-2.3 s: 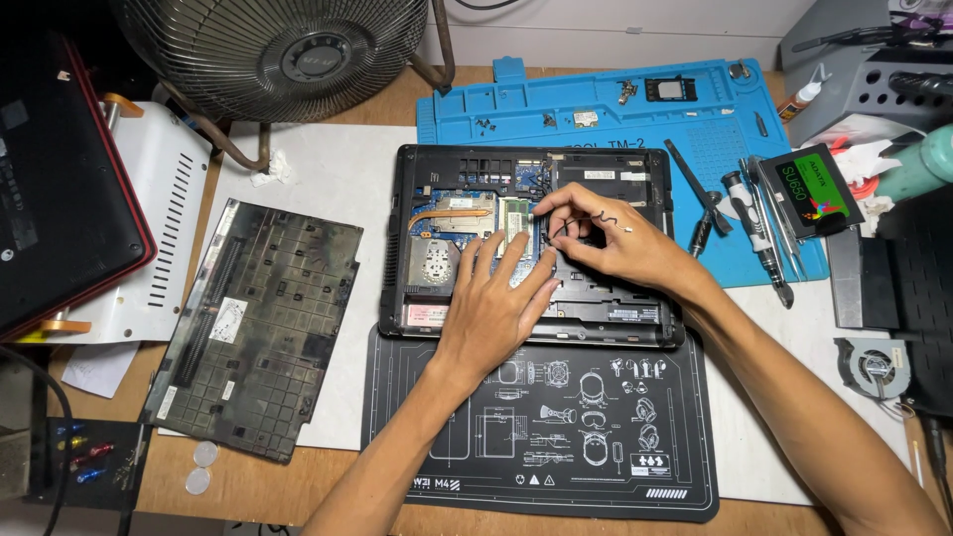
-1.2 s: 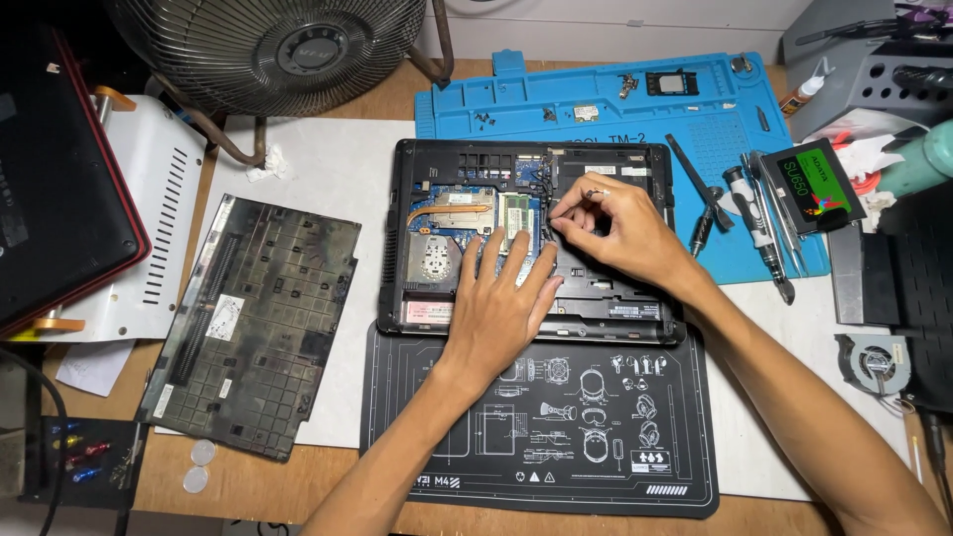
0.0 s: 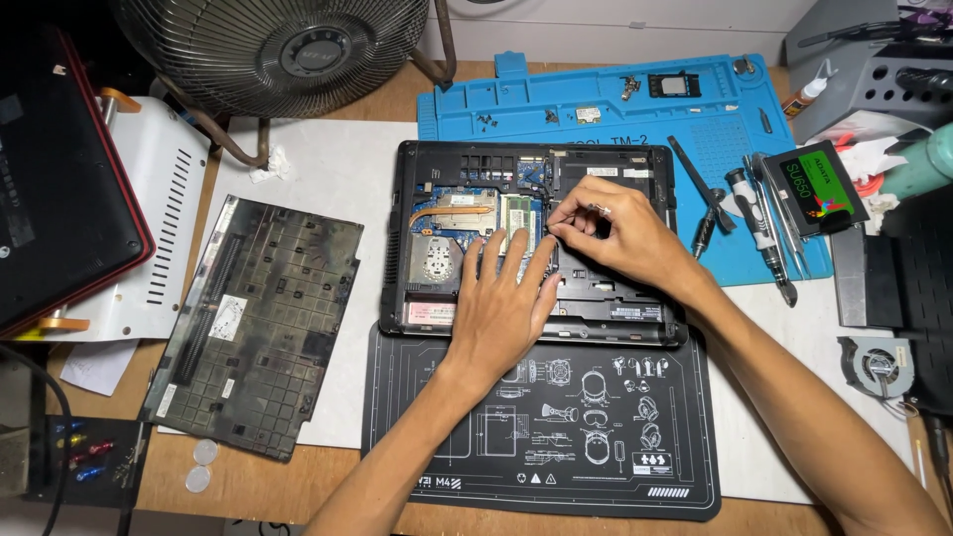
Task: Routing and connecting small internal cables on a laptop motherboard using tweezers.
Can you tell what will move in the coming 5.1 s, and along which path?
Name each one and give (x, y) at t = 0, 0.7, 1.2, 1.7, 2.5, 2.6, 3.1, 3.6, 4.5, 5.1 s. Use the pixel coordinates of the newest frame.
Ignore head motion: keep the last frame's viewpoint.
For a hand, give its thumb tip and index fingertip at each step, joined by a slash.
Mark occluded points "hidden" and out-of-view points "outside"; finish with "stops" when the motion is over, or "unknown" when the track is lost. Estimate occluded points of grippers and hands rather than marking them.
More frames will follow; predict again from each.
right hand: (558, 230)/(556, 222) (561, 220)/(556, 211) (564, 216)/(564, 208) (557, 222)/(568, 219) (556, 222)/(555, 217) (556, 222)/(555, 217) (557, 219)/(560, 216) (556, 219)/(557, 215) (560, 209)/(562, 213) (559, 207)/(562, 213)

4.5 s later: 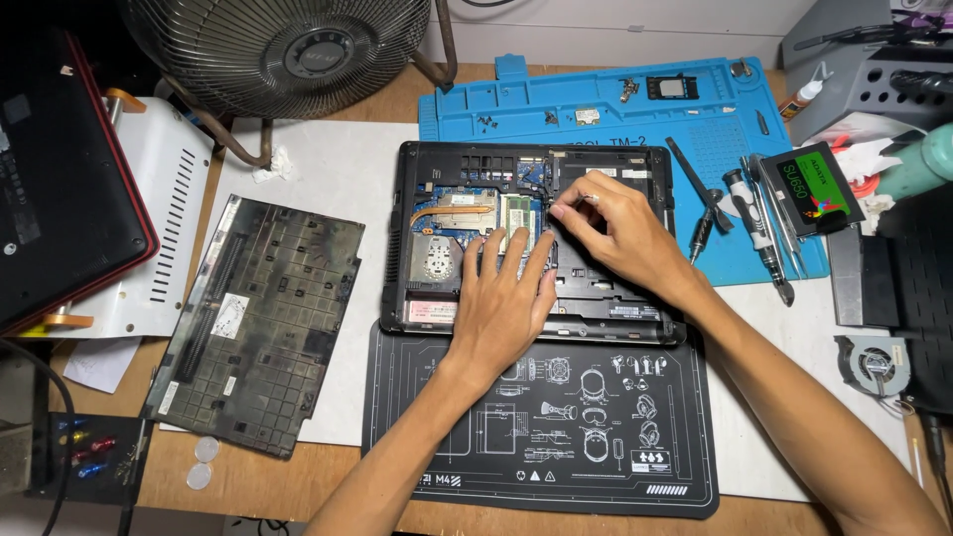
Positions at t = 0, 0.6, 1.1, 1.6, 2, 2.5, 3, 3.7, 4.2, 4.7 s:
left hand: (550, 275)/(548, 241) (550, 275)/(549, 242) (550, 275)/(549, 242) (551, 261)/(549, 240) (523, 252)/(537, 242) (513, 244)/(531, 240) (518, 245)/(534, 242) stops
right hand: (560, 208)/(561, 213) (558, 206)/(562, 213) (559, 206)/(560, 210) (570, 191)/(558, 189) (553, 177)/(549, 178) (539, 192)/(541, 182) (548, 193)/(549, 179) (547, 193)/(539, 184) (553, 198)/(550, 189) (562, 204)/(554, 187)

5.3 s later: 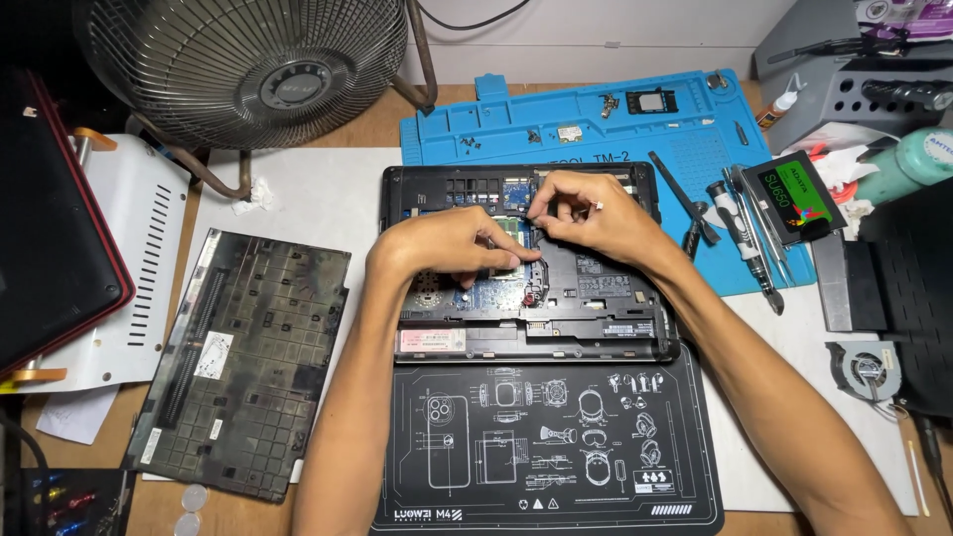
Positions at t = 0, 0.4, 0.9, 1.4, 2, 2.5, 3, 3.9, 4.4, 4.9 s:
left hand: (512, 267)/(524, 264) (514, 267)/(524, 265) (519, 267)/(530, 264) (514, 267)/(526, 263) (513, 267)/(523, 264) (515, 269)/(527, 265) (510, 265)/(523, 259) (513, 263)/(525, 245) (516, 266)/(526, 252) (514, 261)/(526, 244)

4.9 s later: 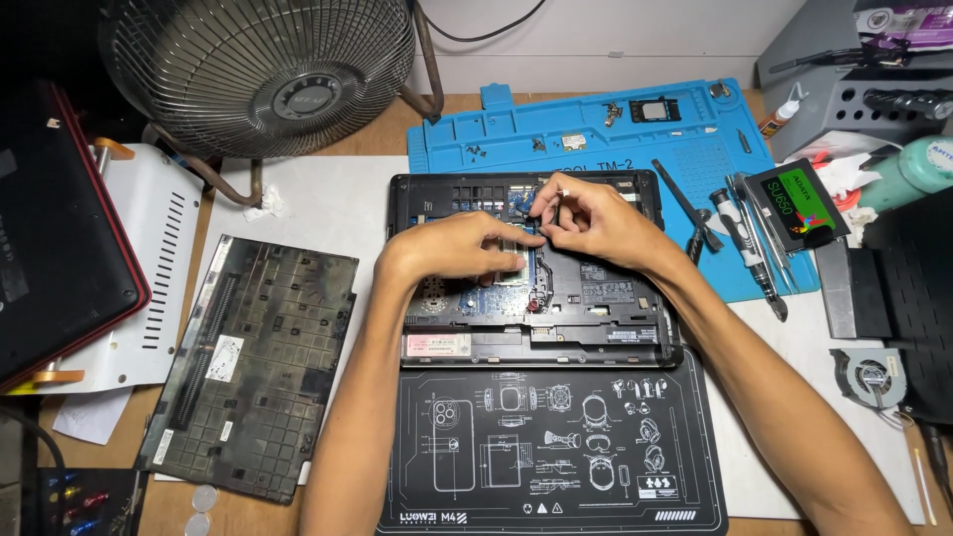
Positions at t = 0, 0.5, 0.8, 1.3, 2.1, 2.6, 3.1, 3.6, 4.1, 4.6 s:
right hand: (549, 235)/(539, 216) (542, 233)/(541, 217) (545, 225)/(542, 213) (548, 232)/(538, 214) (549, 239)/(536, 214) (554, 221)/(540, 209) (543, 212)/(544, 209) (549, 214)/(540, 207) stops

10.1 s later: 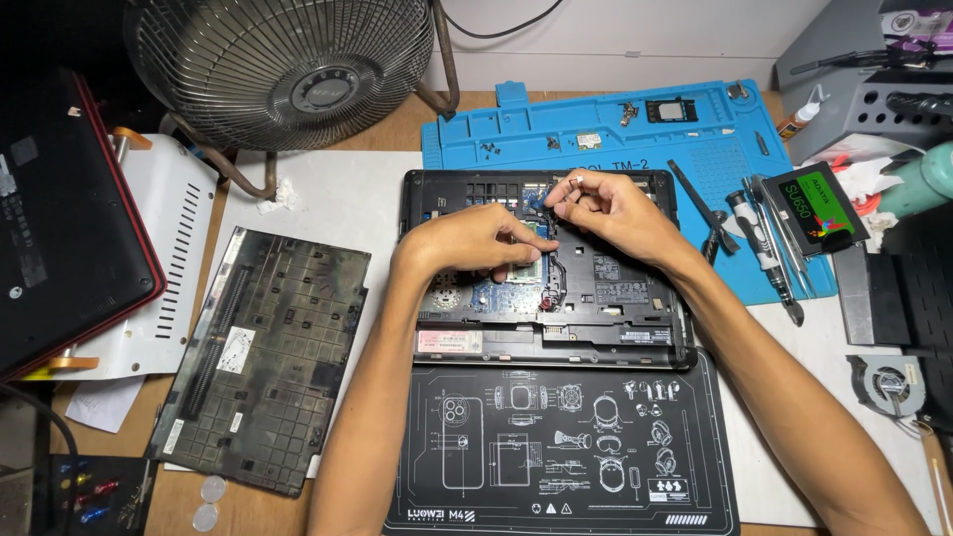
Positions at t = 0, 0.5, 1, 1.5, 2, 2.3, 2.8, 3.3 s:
left hand: (530, 258)/(541, 250) (533, 237)/(542, 235) (527, 207)/(533, 198) (532, 215)/(538, 204) (536, 209)/(536, 208) (533, 212)/(533, 212) stops

